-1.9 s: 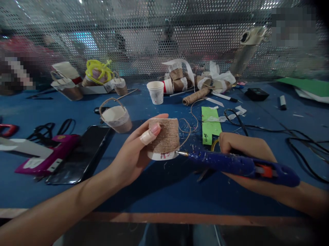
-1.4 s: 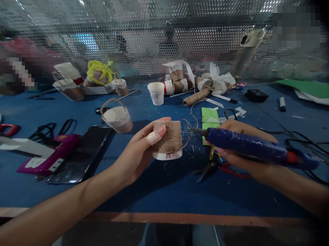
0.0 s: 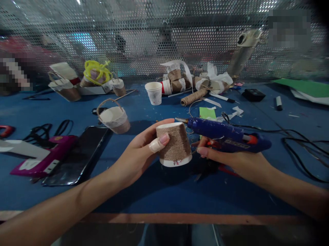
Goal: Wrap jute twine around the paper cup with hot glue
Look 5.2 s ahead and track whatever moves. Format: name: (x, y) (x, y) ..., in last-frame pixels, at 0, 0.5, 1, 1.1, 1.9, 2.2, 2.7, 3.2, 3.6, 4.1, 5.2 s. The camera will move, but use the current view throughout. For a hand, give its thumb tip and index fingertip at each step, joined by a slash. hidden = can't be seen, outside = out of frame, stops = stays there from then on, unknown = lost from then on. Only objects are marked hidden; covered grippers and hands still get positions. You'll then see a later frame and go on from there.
twine-wrapped paper cup: (174, 144) (177, 145) (174, 140) (168, 136) (160, 134) stops
blue hot glue gun: (226, 135) (226, 135) (232, 136) (232, 136) (240, 158) (238, 158) (238, 168) (235, 165) (233, 166) (235, 169) (231, 163)
jute twine strand: (195, 145) (198, 144) (196, 140) (194, 142) (194, 129) stops
left hand: (170, 133)/(173, 123) (172, 137)/(175, 124) (163, 126)/(171, 119) (159, 122)/(170, 120) (155, 121)/(166, 119) (151, 120)/(165, 117) (155, 127)/(162, 112) (151, 123)/(161, 112) (155, 125)/(163, 113) (154, 124)/(163, 113) (150, 120)/(162, 115)
right hand: (196, 149)/(202, 150) (197, 149)/(201, 144) (197, 149)/(202, 142) (198, 148)/(203, 139) (209, 158)/(220, 159) (211, 157)/(223, 160) (214, 161)/(227, 164) (217, 157)/(227, 162) (219, 157)/(226, 161) (217, 159)/(226, 163) (217, 157)/(228, 160)

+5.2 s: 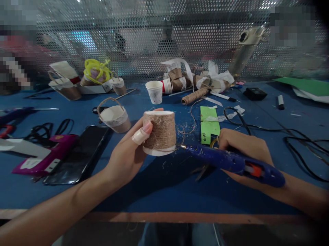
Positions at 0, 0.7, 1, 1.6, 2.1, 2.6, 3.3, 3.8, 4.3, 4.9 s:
twine-wrapped paper cup: (160, 133) (171, 138) (168, 135) (169, 135) (174, 137) (178, 137) (178, 139) (162, 133) (161, 136) (169, 154)
blue hot glue gun: (232, 162) (225, 141) (229, 140) (238, 129) (231, 127) (231, 128) (231, 131) (229, 133) (241, 123) (286, 33)
jute twine strand: (184, 135) (191, 152) (191, 149) (194, 145) (197, 145) (199, 142) (199, 143) (190, 141) (191, 141) (195, 129)
left hand: (151, 119)/(163, 114) (165, 125)/(173, 124) (163, 123)/(172, 122) (166, 124)/(168, 118) (167, 126)/(172, 119) (169, 133)/(175, 118) (169, 129)/(174, 117) (154, 116)/(167, 120) (156, 116)/(167, 122) (167, 128)/(183, 136)
right hand: (219, 156)/(230, 159) (197, 153)/(200, 141) (198, 153)/(199, 144) (202, 142)/(208, 148) (200, 141)/(206, 146) (202, 140)/(207, 139) (200, 142)/(205, 139) (205, 136)/(207, 133) (213, 127)/(218, 128) (216, 76)/(221, 72)

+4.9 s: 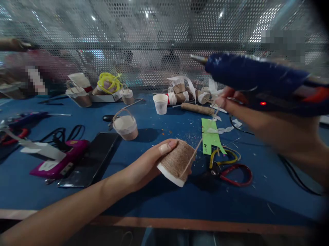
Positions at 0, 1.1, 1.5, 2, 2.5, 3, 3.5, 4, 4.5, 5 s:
twine-wrapped paper cup: (177, 162) (175, 154) (173, 150) (171, 148) (171, 148) (172, 148) (171, 146) stops
blue hot glue gun: (265, 81) (241, 117) (247, 170) (244, 173) (244, 176) (243, 176) (240, 173) (239, 172) (242, 179) (238, 173)
jute twine strand: (200, 142) (198, 160) (194, 155) stops
left hand: (176, 139)/(189, 147) (170, 135)/(182, 137) (168, 133)/(179, 134) (169, 133)/(175, 133) (171, 135)/(174, 133) (172, 137)/(174, 132) (171, 136)/(171, 126) (168, 135)/(171, 127) (168, 133)/(172, 126) (164, 132)/(171, 126)
right hand: (217, 102)/(221, 98) (221, 124)/(222, 133) (223, 175)/(235, 175) (218, 172)/(232, 174) (222, 172)/(233, 175) (221, 173)/(232, 175) (221, 169)/(232, 173) (219, 170)/(231, 172) (222, 171)/(233, 176) (219, 169)/(232, 174)

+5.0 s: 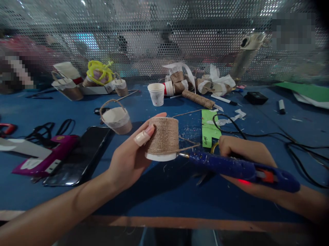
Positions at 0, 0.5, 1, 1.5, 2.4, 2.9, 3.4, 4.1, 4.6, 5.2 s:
twine-wrapped paper cup: (162, 139) (161, 138) (162, 139) (168, 140) (171, 139) (175, 142) (180, 145) (183, 149) (179, 146) (175, 146)
blue hot glue gun: (242, 169) (239, 166) (242, 168) (250, 151) (240, 142) (237, 139) (235, 139) (233, 143) (234, 149) (236, 150)
jute twine strand: (190, 147) (190, 147) (190, 147) (190, 147) (196, 153) (199, 152) (201, 152) (203, 152) (199, 158) (198, 154)
left hand: (155, 123)/(165, 116) (151, 122)/(164, 117) (153, 123)/(166, 118) (164, 126)/(170, 120) (167, 128)/(167, 120) (170, 132)/(171, 122) (173, 135)/(175, 124) (176, 140)/(178, 125) (170, 131)/(181, 128) (170, 134)/(182, 127)
right hand: (220, 164)/(234, 169) (216, 162)/(232, 168) (217, 164)/(232, 168) (210, 157)/(222, 155) (204, 156)/(211, 153) (205, 149)/(212, 152) (203, 149)/(210, 152) (203, 154)/(213, 149) (200, 161)/(212, 156) (205, 154)/(216, 153)

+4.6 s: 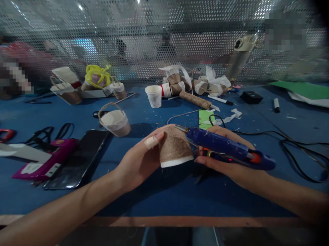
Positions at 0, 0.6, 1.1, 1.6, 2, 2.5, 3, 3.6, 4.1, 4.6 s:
twine-wrapped paper cup: (175, 146) (171, 146) (166, 139) (166, 143) (170, 158) (178, 190) (169, 149) (158, 139) stops
blue hot glue gun: (228, 148) (230, 149) (224, 140) (220, 135) (220, 133) (218, 129) (273, 123) (241, 149) (233, 167) (233, 171)
jute twine strand: (195, 157) (194, 154) (191, 146) (188, 153) (191, 161) (200, 146) (190, 167) stops
left hand: (167, 132)/(178, 129) (167, 135)/(179, 128) (157, 130)/(172, 128) (158, 133)/(174, 118) (159, 149)/(180, 122) (165, 185)/(199, 146) (167, 135)/(180, 133) (154, 126)/(163, 119) (153, 130)/(160, 117) (156, 133)/(160, 116)
right hand: (197, 161)/(208, 155) (201, 154)/(211, 152) (202, 144)/(205, 140) (203, 143)/(203, 137) (197, 149)/(191, 140) (201, 143)/(194, 140) (236, 133)/(237, 136) (212, 152)/(223, 158) (213, 168)/(225, 171) (211, 172)/(224, 171)

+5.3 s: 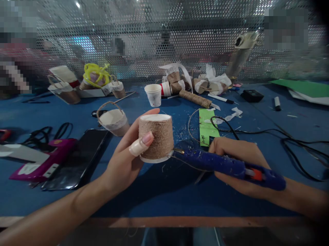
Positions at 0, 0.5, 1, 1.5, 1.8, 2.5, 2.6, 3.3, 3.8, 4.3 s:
blue hot glue gun: (231, 167) (232, 169) (236, 172) (235, 172) (232, 167) (234, 166) (233, 165) (233, 162) (257, 134) (279, 115)
left hand: (153, 132)/(157, 114) (155, 129)/(158, 110) (154, 128)/(155, 111) (157, 133)/(155, 113) (150, 129)/(154, 112) (146, 126)/(155, 110) (145, 125)/(155, 111) (144, 124)/(155, 111) (159, 130)/(159, 115) (162, 129)/(155, 116)
right hand: (212, 166)/(226, 169) (212, 168)/(227, 171) (213, 171)/(228, 172) (213, 172)/(228, 173) (212, 166)/(229, 170) (214, 166)/(229, 171) (215, 164)/(228, 169) (214, 164)/(223, 171) (222, 133)/(217, 133) (238, 121)/(235, 119)

